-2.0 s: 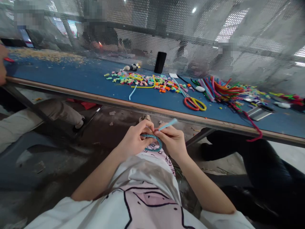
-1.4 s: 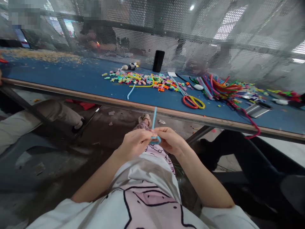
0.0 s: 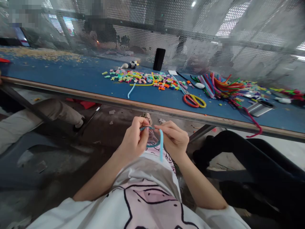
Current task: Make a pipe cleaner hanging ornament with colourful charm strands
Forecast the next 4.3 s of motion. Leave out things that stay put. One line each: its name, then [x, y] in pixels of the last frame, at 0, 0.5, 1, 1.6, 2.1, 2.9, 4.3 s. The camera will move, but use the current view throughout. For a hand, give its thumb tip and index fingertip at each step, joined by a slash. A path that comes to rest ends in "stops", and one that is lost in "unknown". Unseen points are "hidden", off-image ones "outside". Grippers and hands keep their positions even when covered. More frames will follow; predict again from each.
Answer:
left hand: [148, 130]/[148, 125] [151, 135]/[154, 129] [150, 127]/[152, 125] [150, 129]/[151, 127] [152, 131]/[152, 132] [155, 132]/[153, 132] [153, 128]/[153, 123]
right hand: [158, 131]/[154, 127] [157, 126]/[156, 123] [156, 129]/[155, 126] [161, 132]/[158, 126] [161, 139]/[158, 137] [160, 128]/[158, 132] [159, 132]/[171, 129]

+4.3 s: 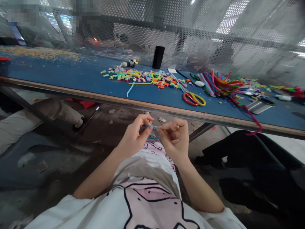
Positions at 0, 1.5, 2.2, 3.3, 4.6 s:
left hand: [152, 127]/[153, 121] [155, 128]/[152, 129] [150, 128]/[147, 125] [154, 125]/[155, 124] [149, 130]/[152, 123]
right hand: [159, 131]/[171, 128] [158, 135]/[166, 137] [161, 129]/[171, 131] [162, 129]/[166, 125] [152, 132]/[152, 130]

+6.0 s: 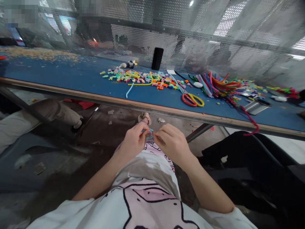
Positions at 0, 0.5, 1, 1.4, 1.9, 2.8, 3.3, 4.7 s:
light blue pipe cleaner loop: [151, 131] [150, 129] [157, 138] [160, 144] [159, 144] [149, 130] [156, 138] [150, 131]
left hand: [147, 131]/[148, 134] [150, 130]/[144, 131] [156, 140]/[146, 138] [153, 135]/[150, 140] [154, 137]/[149, 143] [153, 131]/[144, 133] [156, 140]/[147, 139] [151, 132]/[151, 134]
right hand: [156, 133]/[155, 138] [153, 143]/[148, 140] [159, 136]/[154, 147] [154, 142]/[154, 147] [157, 137]/[157, 143] [152, 144]/[148, 141] [157, 137]/[157, 147] [156, 138]/[155, 143]

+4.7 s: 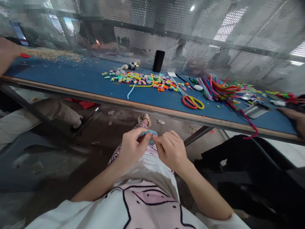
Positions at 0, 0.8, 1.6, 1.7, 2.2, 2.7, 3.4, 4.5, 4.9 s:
light blue pipe cleaner loop: [151, 132] [156, 140] [157, 147] [157, 149] [149, 143] [154, 135] [159, 147] [152, 132] [150, 135]
left hand: [151, 134]/[152, 136] [150, 135]/[152, 137] [155, 141]/[149, 148] [153, 141]/[149, 148] [149, 136]/[147, 142] [152, 136]/[148, 140] [153, 144]/[156, 147] [146, 131]/[143, 137] [152, 136]/[142, 139]
right hand: [156, 139]/[156, 144] [155, 140]/[153, 147] [155, 142]/[157, 146] [154, 142]/[156, 146] [151, 141]/[149, 143] [153, 144]/[151, 148] [156, 140]/[149, 144] [155, 142]/[151, 146] [157, 148]/[150, 146]

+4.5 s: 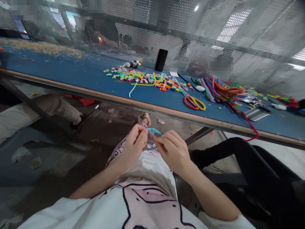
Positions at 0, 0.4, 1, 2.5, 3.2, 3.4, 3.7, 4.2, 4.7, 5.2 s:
light blue pipe cleaner loop: [154, 131] [151, 134] [159, 141] [152, 130] [156, 135] [155, 134] [152, 133] [154, 135] [156, 137] [156, 139]
left hand: [148, 130]/[144, 136] [154, 135]/[143, 137] [157, 138]/[148, 140] [146, 129]/[142, 137] [155, 136]/[155, 140] [154, 132]/[153, 140] [151, 132]/[149, 137] [152, 136]/[153, 140] [153, 138]/[155, 142] [151, 140]/[157, 136]
right hand: [156, 141]/[153, 145] [158, 147]/[152, 145] [158, 142]/[158, 151] [155, 137]/[150, 137] [157, 132]/[158, 136] [156, 140]/[153, 143] [157, 144]/[153, 142] [161, 139]/[159, 142] [163, 142]/[158, 136] [162, 144]/[157, 140]

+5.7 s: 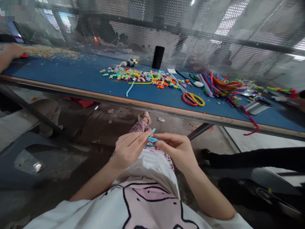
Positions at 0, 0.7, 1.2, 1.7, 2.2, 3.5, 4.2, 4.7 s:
left hand: [147, 140]/[153, 133] [152, 142]/[156, 137] [153, 137]/[154, 138] [151, 131]/[151, 141] [153, 137]/[153, 134] [150, 140]/[154, 139] [154, 140]/[155, 139] [153, 141]/[155, 139]
right hand: [155, 144]/[153, 136] [158, 139]/[159, 131] [158, 138]/[158, 136] [161, 138]/[158, 141] [159, 141]/[159, 142] [160, 144]/[154, 143] [160, 142]/[159, 143] [160, 142]/[158, 139]

